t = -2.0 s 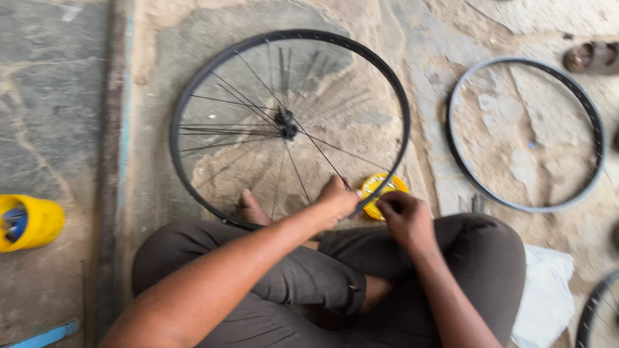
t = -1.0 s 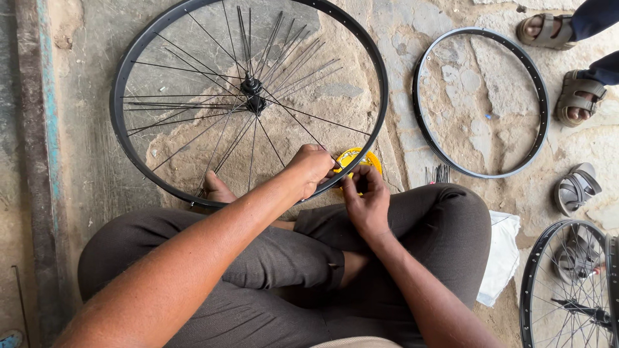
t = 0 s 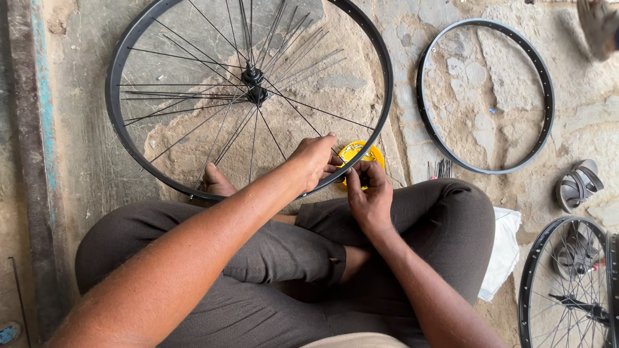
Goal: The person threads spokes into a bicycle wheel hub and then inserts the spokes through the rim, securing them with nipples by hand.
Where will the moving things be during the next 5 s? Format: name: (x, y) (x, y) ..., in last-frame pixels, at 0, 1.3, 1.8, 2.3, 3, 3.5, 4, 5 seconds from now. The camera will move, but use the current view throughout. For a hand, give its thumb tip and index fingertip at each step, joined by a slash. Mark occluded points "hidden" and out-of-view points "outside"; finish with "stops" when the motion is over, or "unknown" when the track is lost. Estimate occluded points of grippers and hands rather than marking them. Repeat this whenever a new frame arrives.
black bicycle wheel with hub and spokes: (252, 87) (252, 83) (245, 84) (233, 77) (234, 80) stops
left hand: (333, 134)/(335, 149) (280, 119)/(280, 118) (245, 59)/(236, 67) (235, 44)/(235, 41) (256, 133)/(265, 125) (249, 118)/(250, 129) (254, 114)/(257, 120) (254, 114)/(254, 120)
right hand: (349, 171)/(353, 170) (333, 193)/(326, 175) (301, 204)/(299, 193) (240, 212)/(253, 205) (298, 81)/(295, 89) (269, 106)/(261, 108) (269, 75)/(268, 80) (288, 70)/(285, 75)

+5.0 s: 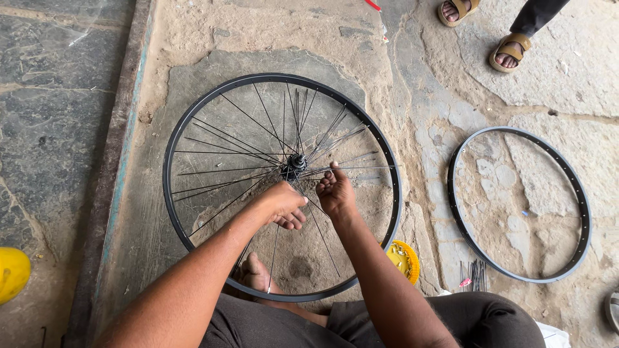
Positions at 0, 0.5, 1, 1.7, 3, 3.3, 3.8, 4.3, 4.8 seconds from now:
left hand: (305, 201)/(302, 205) (306, 202)/(302, 206) (310, 204)/(307, 209) (337, 216)/(337, 217) (348, 254)/(347, 261) (366, 261)/(367, 269) (371, 252)/(373, 260) (374, 255)/(374, 262) (375, 255)/(375, 262)
right hand: (336, 163)/(333, 166) (334, 172)/(333, 177) (339, 171)/(334, 166) (334, 298)/(325, 276) (400, 254)/(396, 250) (404, 273)/(401, 266) (382, 276)/(391, 268) (385, 273)/(396, 272) (386, 272)/(397, 270)

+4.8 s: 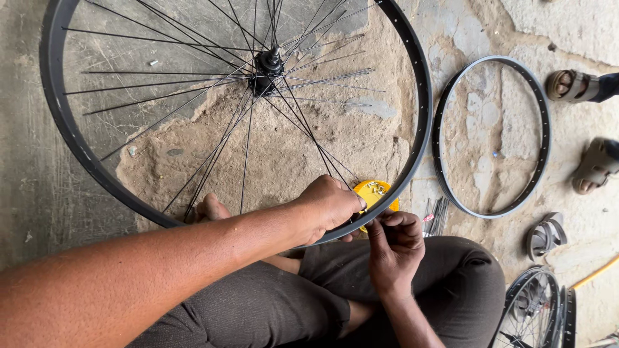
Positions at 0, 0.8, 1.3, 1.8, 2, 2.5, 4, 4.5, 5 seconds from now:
black bicycle wheel with hub and spokes: (261, 77) (271, 80) (274, 75) (267, 57) (285, 65) (289, 70) (276, 71) (270, 58) (263, 61)
left hand: (365, 203)/(361, 208) (368, 209)/(365, 215) (368, 203)/(360, 211) (368, 192)/(362, 201) (365, 191)/(359, 200) (370, 198)/(363, 203) (351, 185)/(349, 192) (344, 159)/(338, 160) (332, 174)/(323, 166)
right hand: (373, 222)/(387, 222) (371, 218)/(372, 209) (366, 219)/(367, 210) (373, 212)/(373, 207) (423, 209)/(424, 203) (391, 193)/(385, 192) (363, 210)/(363, 212) unknown

